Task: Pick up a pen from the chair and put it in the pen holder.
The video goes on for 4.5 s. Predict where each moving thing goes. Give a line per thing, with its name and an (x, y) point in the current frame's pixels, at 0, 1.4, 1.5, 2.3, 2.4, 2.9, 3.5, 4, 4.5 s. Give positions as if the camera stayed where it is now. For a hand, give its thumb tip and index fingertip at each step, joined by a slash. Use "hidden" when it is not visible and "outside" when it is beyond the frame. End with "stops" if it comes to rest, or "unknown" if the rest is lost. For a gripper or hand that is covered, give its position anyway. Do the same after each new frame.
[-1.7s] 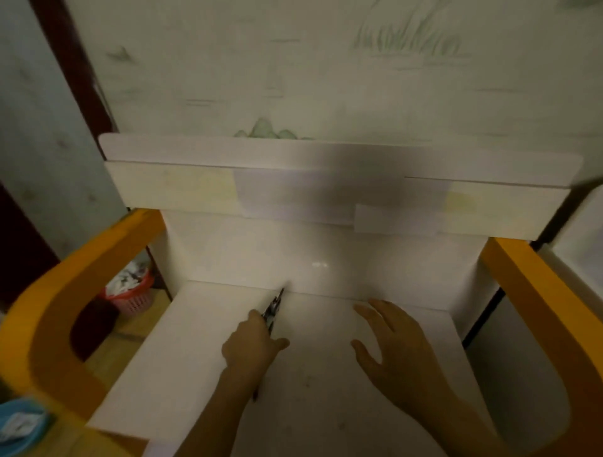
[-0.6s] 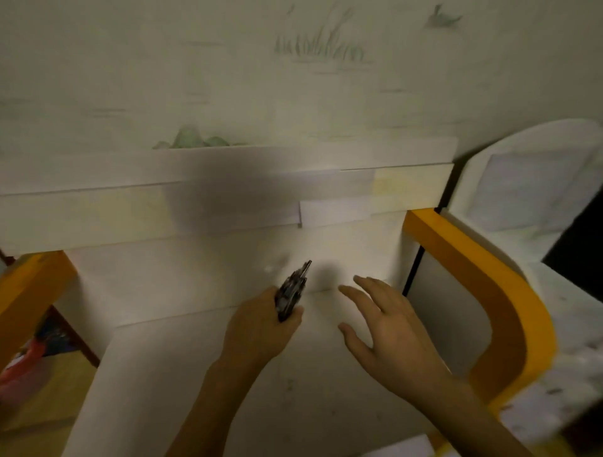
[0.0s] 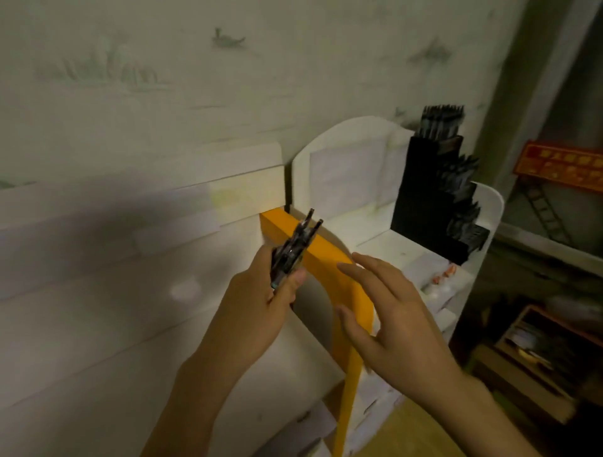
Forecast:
bunch of black pens: (293, 251) (517, 197) (511, 196) (494, 194) (495, 195) (492, 196) (481, 196) stops
black gel pen: hidden hidden hidden hidden hidden (510, 179) (493, 201) (489, 204) (483, 214)
left hand: (301, 268)/(295, 266) (529, 205)/(515, 198) (522, 203)/(508, 198) (505, 199)/(491, 194) (506, 200)/(492, 195) (503, 202)/(489, 200) (491, 200)/(479, 197) stops
right hand: (339, 305)/(342, 263) (545, 218)/(542, 199) (536, 215)/(535, 196) (522, 179)/(508, 176) (516, 180)/(510, 178) (515, 171)/(512, 173) (492, 193)/(488, 192) (488, 196)/(483, 195) (483, 212)/(477, 206)

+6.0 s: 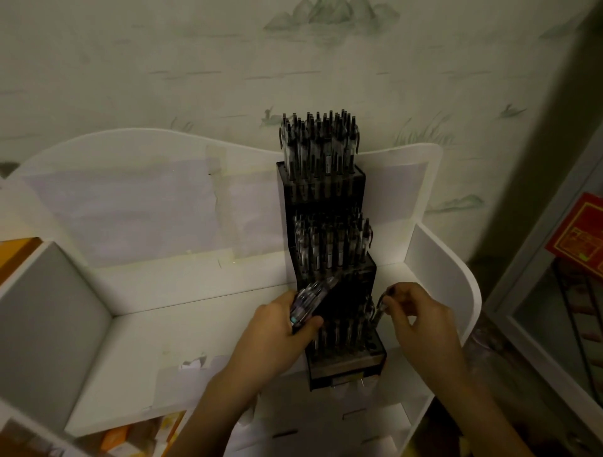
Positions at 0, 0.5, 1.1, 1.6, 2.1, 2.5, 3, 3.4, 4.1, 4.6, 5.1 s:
bunch of black pens: (310, 302) (305, 300) (313, 308) (277, 313) (270, 314) (273, 315) (285, 316) (295, 314) (291, 307) (294, 306) (302, 308)
black gel pen: (378, 310) (369, 326) hidden hidden hidden hidden hidden hidden hidden hidden hidden
black gel pen: hidden hidden (326, 295) (336, 287) (319, 332) (314, 343) hidden hidden hidden hidden hidden
black gel pen: hidden hidden hidden hidden hidden hidden hidden hidden (344, 311) (333, 333) (329, 342)
left hand: (320, 316)/(311, 306) (316, 314)/(307, 305) (323, 323)/(318, 312) (296, 320)/(282, 326) (290, 320)/(276, 329) (293, 321)/(279, 326) (299, 321)/(289, 323) (305, 326)/(298, 318) (301, 311)/(295, 318) (301, 310)/(296, 319) (310, 312)/(304, 318)
right hand: (387, 298)/(386, 294) (372, 316)/(372, 312) (336, 295)/(334, 285) (367, 264)/(361, 260) (324, 320)/(323, 311) (314, 333)/(313, 327) (309, 321)/(311, 306) (293, 316)/(297, 311) (353, 294)/(350, 283) (332, 325)/(331, 310) (328, 334)/(335, 310)

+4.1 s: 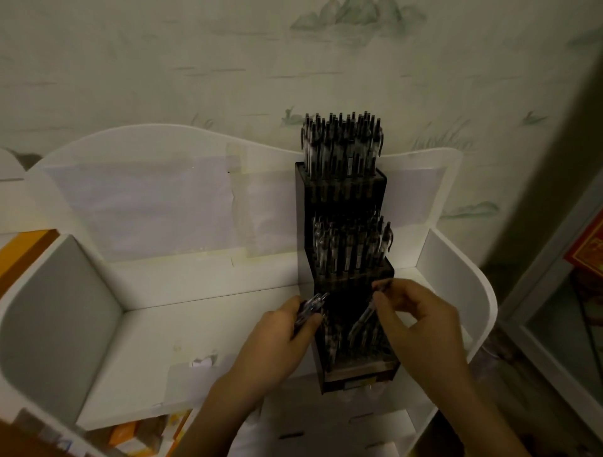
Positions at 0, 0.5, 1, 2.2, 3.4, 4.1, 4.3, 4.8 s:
bunch of black pens: (310, 309) (313, 308) (321, 310) (320, 308) (320, 311) (340, 318) (340, 318) (330, 309)
black gel pen: (367, 315) (351, 336) (347, 346) hidden hidden hidden hidden hidden
black gel pen: hidden hidden hidden (388, 312) (358, 346) hidden hidden hidden
black gel pen: hidden hidden hidden hidden hidden (349, 315) (357, 312) (386, 322)
left hand: (320, 313)/(313, 320) (320, 312)/(314, 321) (329, 315)/(322, 320) (331, 315)/(325, 320) (331, 318)/(326, 324) (350, 328)/(351, 324) (348, 329)/(351, 323) (333, 320)/(342, 313)
right hand: (376, 298)/(373, 287) (350, 328)/(350, 313) (345, 337)/(354, 314) (398, 301)/(393, 280) (361, 343)/(353, 323) (347, 318)/(348, 316) (373, 300)/(367, 305) (393, 309)/(389, 303)

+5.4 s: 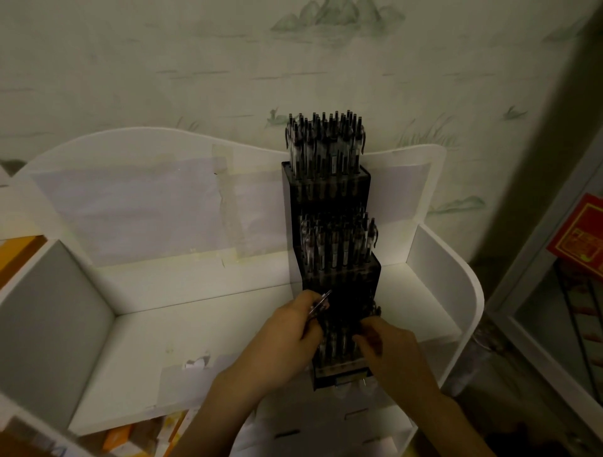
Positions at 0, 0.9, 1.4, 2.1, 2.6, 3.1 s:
black gel pen: hidden (347, 304) (386, 308) (379, 321) (371, 335) hidden
left hand: (317, 318)/(332, 306) (331, 316)/(343, 301) (333, 310)/(339, 273) (348, 309)/(351, 274) (356, 310)/(359, 275) (365, 307)/(369, 265)
right hand: (355, 335)/(353, 326) (375, 294)/(373, 289) (396, 296)/(395, 287) (381, 309)/(376, 299) (370, 327)/(368, 321) (380, 309)/(377, 272)

